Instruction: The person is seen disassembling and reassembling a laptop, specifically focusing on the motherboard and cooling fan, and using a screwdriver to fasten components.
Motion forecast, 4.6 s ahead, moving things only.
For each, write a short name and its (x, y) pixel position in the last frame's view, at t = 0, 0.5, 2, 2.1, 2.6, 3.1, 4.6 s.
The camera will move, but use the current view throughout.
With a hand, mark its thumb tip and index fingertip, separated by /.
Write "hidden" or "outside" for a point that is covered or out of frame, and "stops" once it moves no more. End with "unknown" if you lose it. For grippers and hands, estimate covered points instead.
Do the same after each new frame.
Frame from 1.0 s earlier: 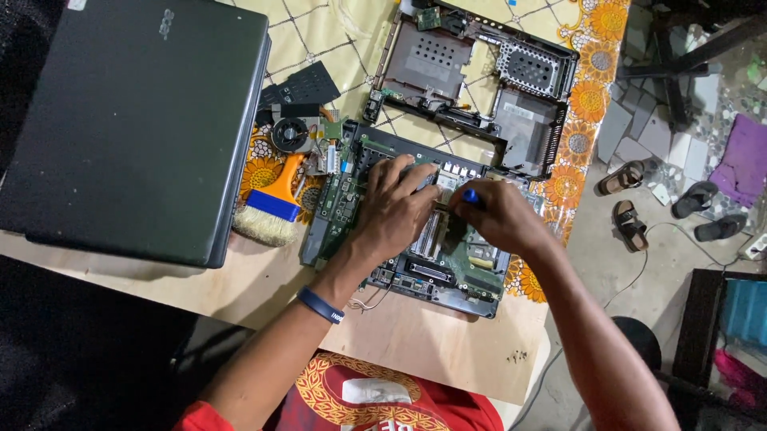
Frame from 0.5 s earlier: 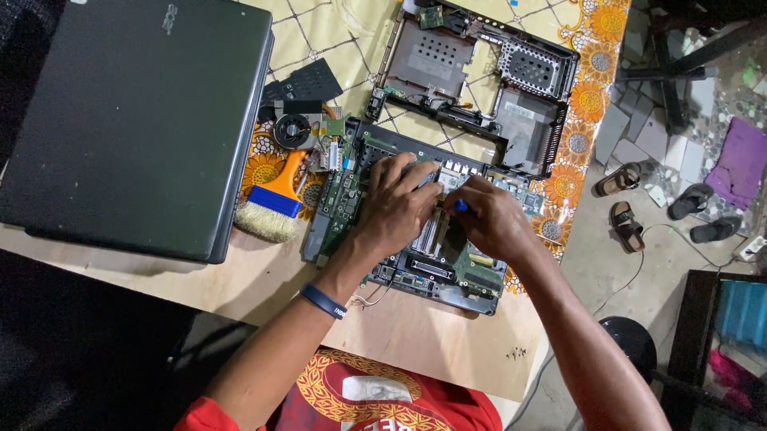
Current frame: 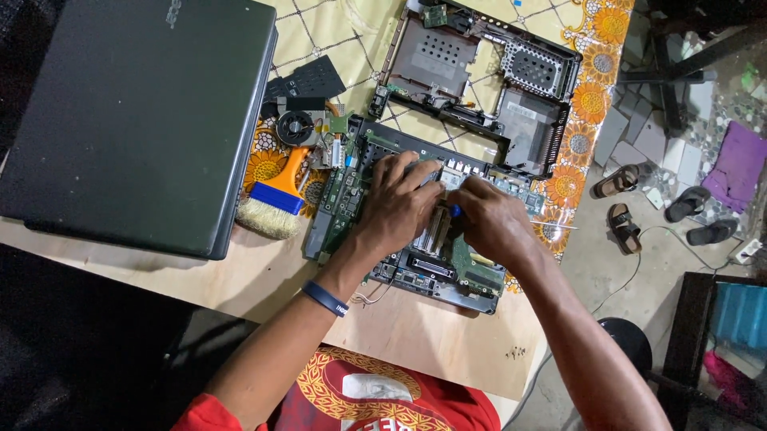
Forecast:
blue-handled screwdriver: (460, 211) (460, 204) (466, 189) (469, 188) (638, 225) (556, 229) (538, 229)
right hand: (462, 216)/(451, 207) (455, 213)/(453, 204) (457, 213)/(456, 208) (460, 212)/(457, 207) (639, 221)/(639, 204) (542, 225)/(587, 219) (530, 225)/(565, 218)

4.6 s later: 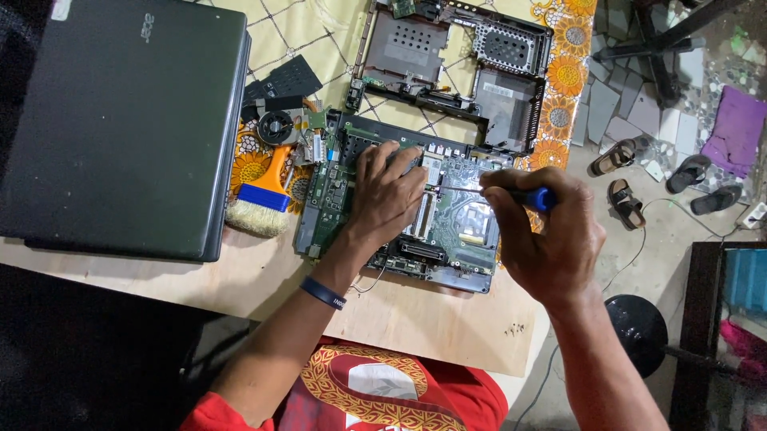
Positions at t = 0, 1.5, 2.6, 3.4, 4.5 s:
blue-handled screwdriver: (503, 194) (489, 194) (496, 196) (529, 213) (535, 194)
left hand: (418, 182)/(421, 178) (400, 185)/(423, 184) (433, 198)/(427, 186) (420, 190)/(426, 185) (424, 205)/(427, 186)
right hand: (497, 192)/(527, 180) (477, 195)/(504, 178) (488, 195)/(517, 183) (456, 196)/(446, 189) (575, 189)/(570, 191)

